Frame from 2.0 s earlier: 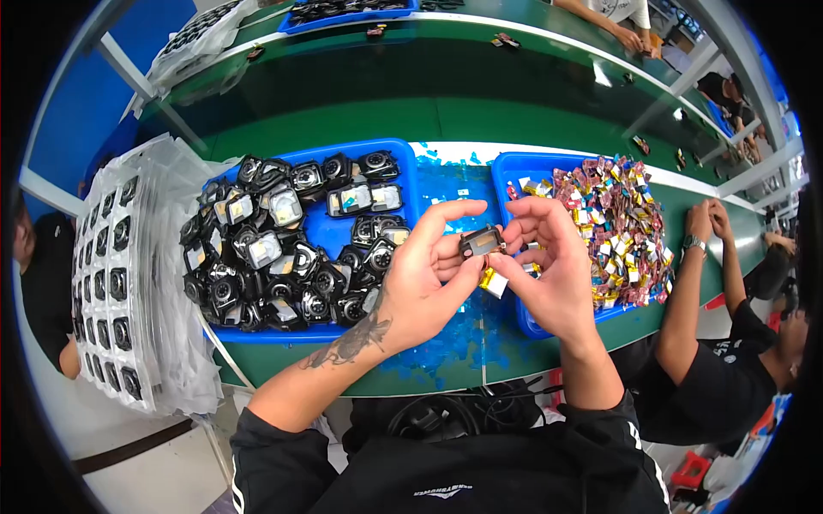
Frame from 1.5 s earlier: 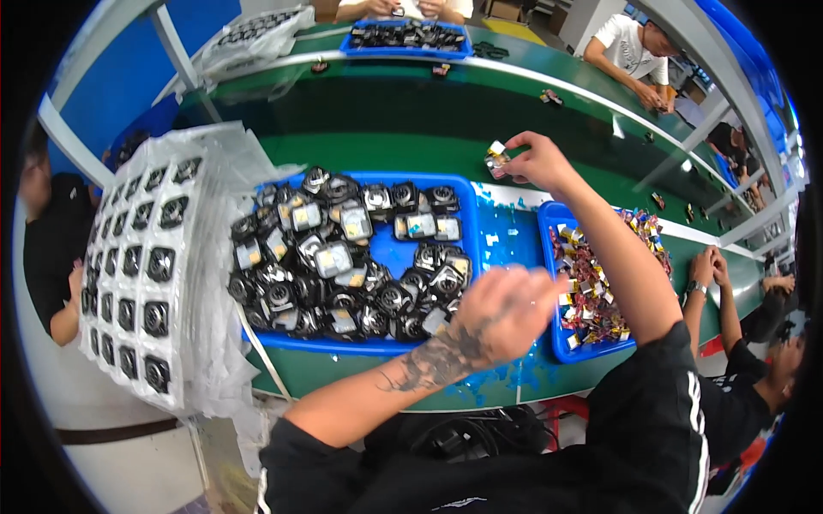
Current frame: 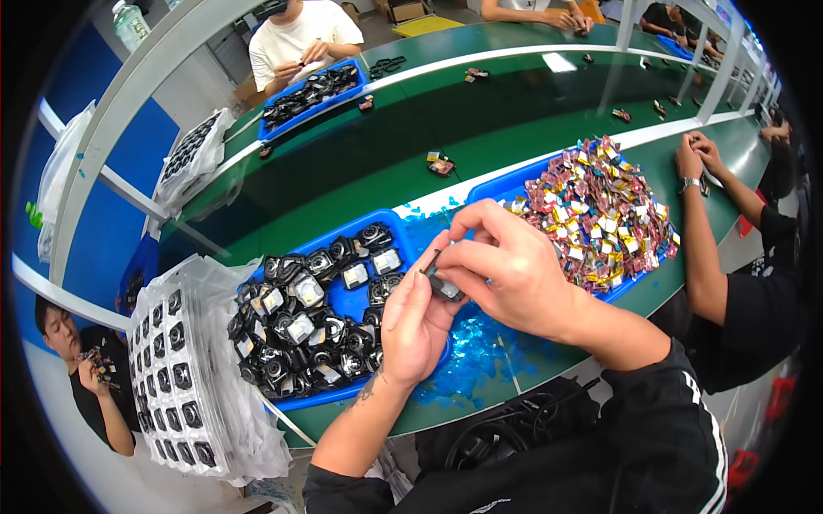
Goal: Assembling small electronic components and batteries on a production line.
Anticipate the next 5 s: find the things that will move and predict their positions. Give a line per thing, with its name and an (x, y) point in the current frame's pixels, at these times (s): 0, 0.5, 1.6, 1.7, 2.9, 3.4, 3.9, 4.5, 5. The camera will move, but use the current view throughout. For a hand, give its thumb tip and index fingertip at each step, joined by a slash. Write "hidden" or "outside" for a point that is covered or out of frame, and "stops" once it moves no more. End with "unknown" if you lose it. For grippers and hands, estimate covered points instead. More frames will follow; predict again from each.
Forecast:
black square casing: (444, 281) (443, 273) (445, 263) (434, 264) (420, 259) (433, 258) (436, 261) (460, 277) (460, 274)
red circuit board with battery: hidden hidden hidden hidden hidden (562, 212) (569, 190) (497, 293) (487, 288)
left hand: (417, 272)/(444, 234) (434, 274)/(444, 235) (428, 258)/(451, 242) (427, 264)/(440, 244) (451, 276)/(452, 259) (464, 281)/(465, 263) (470, 287)/(469, 269) (491, 308)/(490, 296) (487, 300)/(485, 290)
right hand: (455, 272)/(459, 263) (456, 267)/(454, 255) (551, 178)/(548, 173) (568, 173)/(566, 167) (563, 232)/(549, 214) (557, 225)/(554, 204) (568, 197)/(569, 177) (498, 276)/(494, 260) (491, 281)/(493, 275)

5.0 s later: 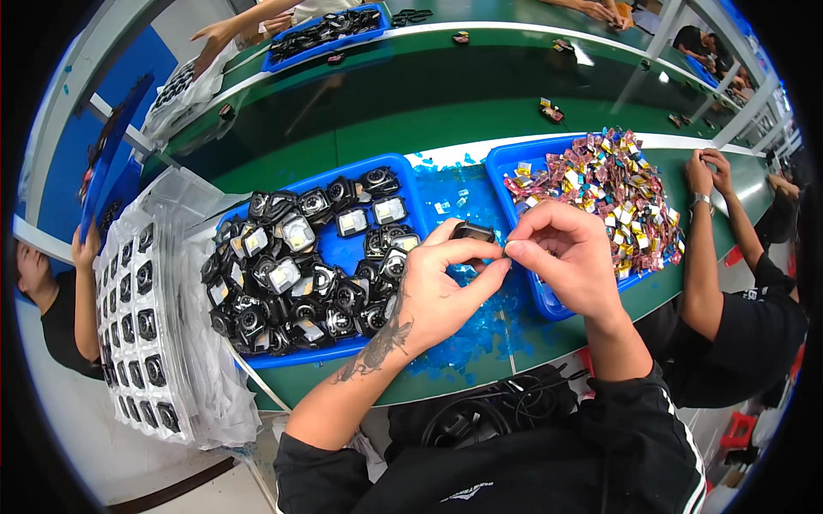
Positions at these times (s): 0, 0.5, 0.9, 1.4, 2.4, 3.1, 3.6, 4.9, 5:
black square casing: (473, 235) (464, 233) (433, 219) (432, 221) (473, 226) (491, 224) (492, 233) (484, 253) (488, 258)
red circuit board with battery: (504, 254) (497, 245) (464, 221) (456, 228) (488, 258) (491, 268) (497, 277) (505, 275) (506, 277)
left hand: (502, 268)/(501, 257) (492, 262)/(490, 256) (468, 234)/(467, 230) (469, 241)/(469, 233) (469, 238)/(457, 188) (484, 254)/(490, 213) (487, 259)/(492, 218) (487, 272)/(500, 255) (488, 275)/(500, 259)
right hand: (510, 248)/(514, 241) (499, 262)/(507, 255) (521, 282)/(514, 273) (527, 274)/(520, 267) (503, 248)/(498, 226) (502, 244)/(503, 233) (502, 247)/(512, 243) (528, 260)/(522, 248) (521, 271)/(517, 262)

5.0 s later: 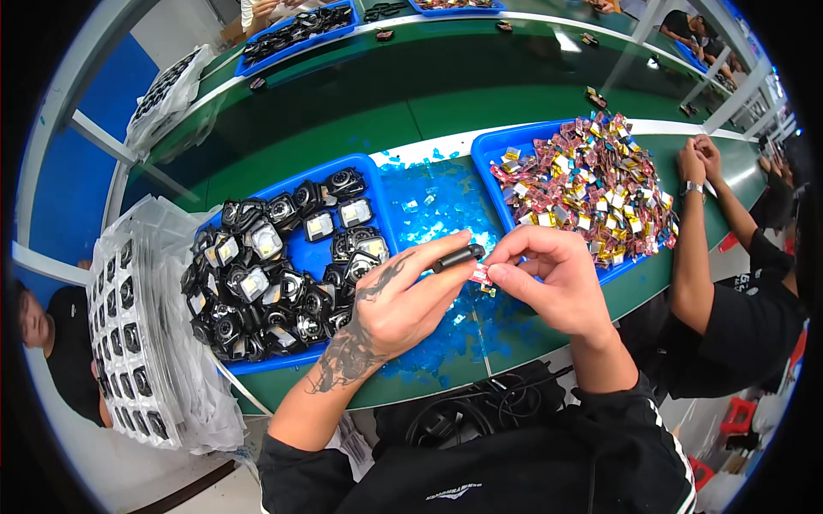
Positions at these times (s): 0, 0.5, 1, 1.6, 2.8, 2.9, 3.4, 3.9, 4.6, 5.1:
black square casing: (457, 258) (462, 251) (470, 247) (473, 245) (450, 112) (462, 106) stops
red circuit board with battery: (481, 276) (480, 280) (485, 267) (481, 265) (446, 109) (466, 109) stops
black square casing: (355, 212) (355, 212) (355, 212) (355, 212) (355, 212) (355, 212) (354, 213) (387, 221) (414, 228) (396, 223)
red circuit board with battery: hidden hidden hidden hidden hidden hidden hidden hidden (564, 174) (594, 182)
left hand: (456, 277)/(466, 261) (467, 280)/(470, 272) (472, 275)/(477, 233) (469, 271)/(476, 239) (515, 320)/(552, 321) (516, 321)/(551, 325) (490, 319)/(500, 328) (385, 222)/(404, 206) (413, 227)/(424, 206) (428, 238)/(436, 211)
right hand: (490, 272)/(487, 262) (499, 268)/(500, 267) (490, 258)/(507, 244) (486, 261)/(512, 257) (449, 108)/(453, 86) (442, 98)/(442, 77) (363, 212)/(357, 184) (422, 212)/(432, 203) (573, 179)/(582, 177) (602, 187)/(603, 152)

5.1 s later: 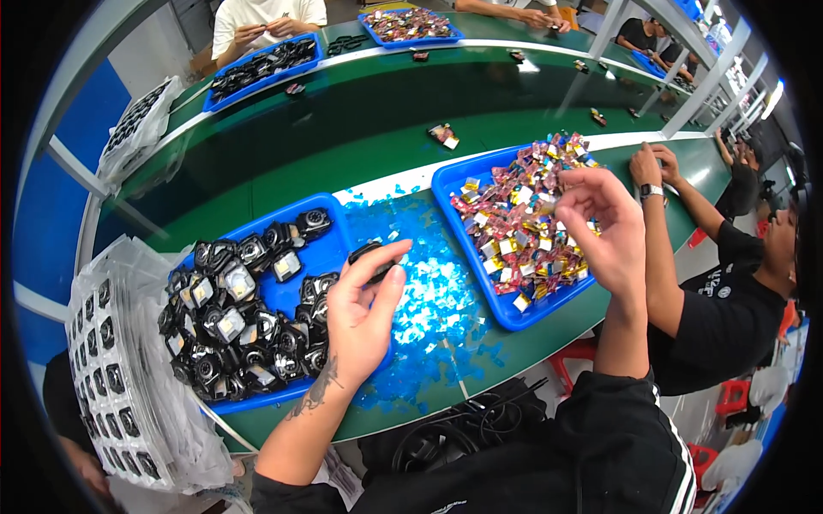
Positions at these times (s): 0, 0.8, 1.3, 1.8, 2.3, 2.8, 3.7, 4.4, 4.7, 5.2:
black square casing: (369, 258) (405, 277) (396, 275) (404, 265) (420, 263) (425, 266) (424, 262) (419, 264) (420, 268) (429, 285)
red circuit board with battery: (556, 206) (450, 288) (442, 281) (453, 290) (440, 298) (439, 292) (449, 295) (437, 296) (446, 300) (453, 315)
left hand: (400, 271)/(406, 245) (446, 305)/(444, 292) (434, 298)/(432, 285) (429, 291)/(435, 260) (425, 291)/(421, 241) (429, 295)/(429, 244) (424, 287)/(423, 237) (425, 293)/(435, 262) (431, 299)/(436, 276) (447, 317)/(448, 297)
right hand: (563, 210)/(563, 177) (449, 286)/(455, 278) (448, 291)/(453, 281) (464, 278)/(455, 265) (431, 278)/(429, 268) (434, 279)/(434, 274) (440, 269)/(460, 256) (445, 297)/(443, 282) (455, 288)/(457, 283) (466, 303)/(467, 295)

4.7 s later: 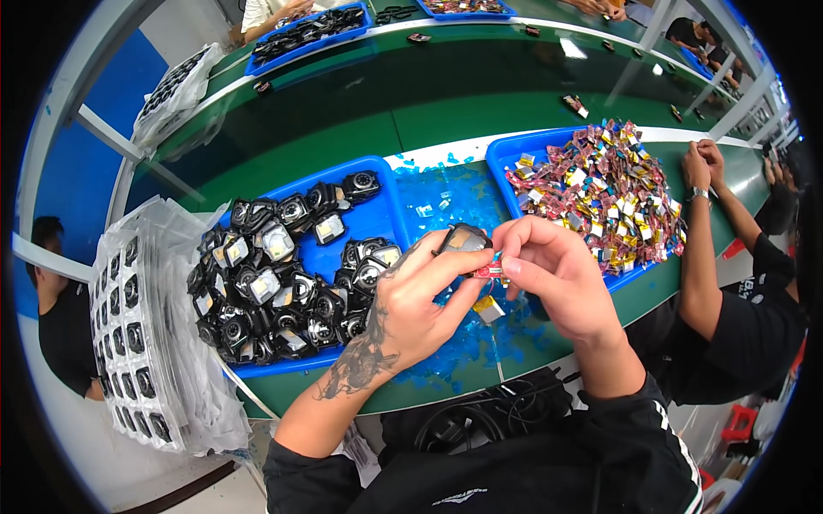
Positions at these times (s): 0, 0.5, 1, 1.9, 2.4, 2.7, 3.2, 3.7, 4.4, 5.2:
black square casing: (464, 243) (475, 261) (468, 260) (475, 250) (481, 246) (451, 213) (521, 103) stops
red circuit board with battery: (489, 279) (498, 294) (479, 278) (472, 268) (472, 261) (445, 230) (515, 102) stops
black square casing: (377, 249) (377, 249) (377, 249) (377, 249) (377, 249) (377, 249) (377, 249) (378, 241) (458, 272) (459, 249)
left hand: (476, 276)/(483, 251) (491, 296)/(494, 275) (485, 292)/(486, 282) (480, 281)/(479, 221) (477, 273)/(462, 221) (456, 245)/(405, 189) (528, 350)/(536, 330) (522, 333)/(550, 324) (433, 238)/(469, 247) (500, 295)/(503, 260)
right hand: (504, 265)/(505, 261) (514, 282)/(515, 274) (515, 264)/(513, 268) (494, 264)/(510, 245) (484, 265)/(493, 217) (457, 214)/(452, 174) (438, 110)/(447, 97) (384, 246)/(378, 229) (591, 171)/(598, 167) (542, 271)/(553, 257)

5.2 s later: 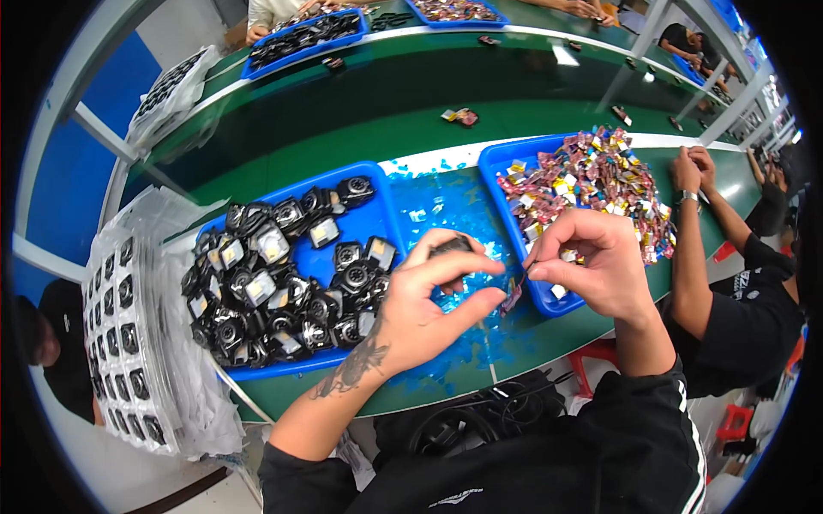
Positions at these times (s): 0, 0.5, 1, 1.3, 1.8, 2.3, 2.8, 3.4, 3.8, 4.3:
black square casing: (450, 253) (438, 265) (445, 274) (439, 273) (445, 270) (375, 218) (432, 228) (477, 248) (478, 250) (477, 254)
red circuit board with battery: (513, 294) (482, 267) (487, 272) (478, 259) (485, 282) (504, 304) (491, 297) (473, 288) (482, 285) (474, 291)
left hand: (490, 298)/(493, 263) (476, 282)/(475, 270) (482, 287)/(482, 277) (474, 279)/(473, 269) (473, 274)/(482, 262) (401, 198)/(400, 191) (446, 221)/(445, 210) (467, 269)/(470, 240) (468, 279)/(468, 243) (465, 283)/(466, 243)
right hand: (531, 274)/(542, 260) (483, 274)/(496, 266) (493, 264)/(498, 256) (484, 268)/(488, 260) (487, 272)/(475, 245) (531, 260)/(536, 258) (507, 261)/(502, 255) (484, 267)/(485, 256) (482, 267)/(484, 262) (482, 265)/(501, 261)

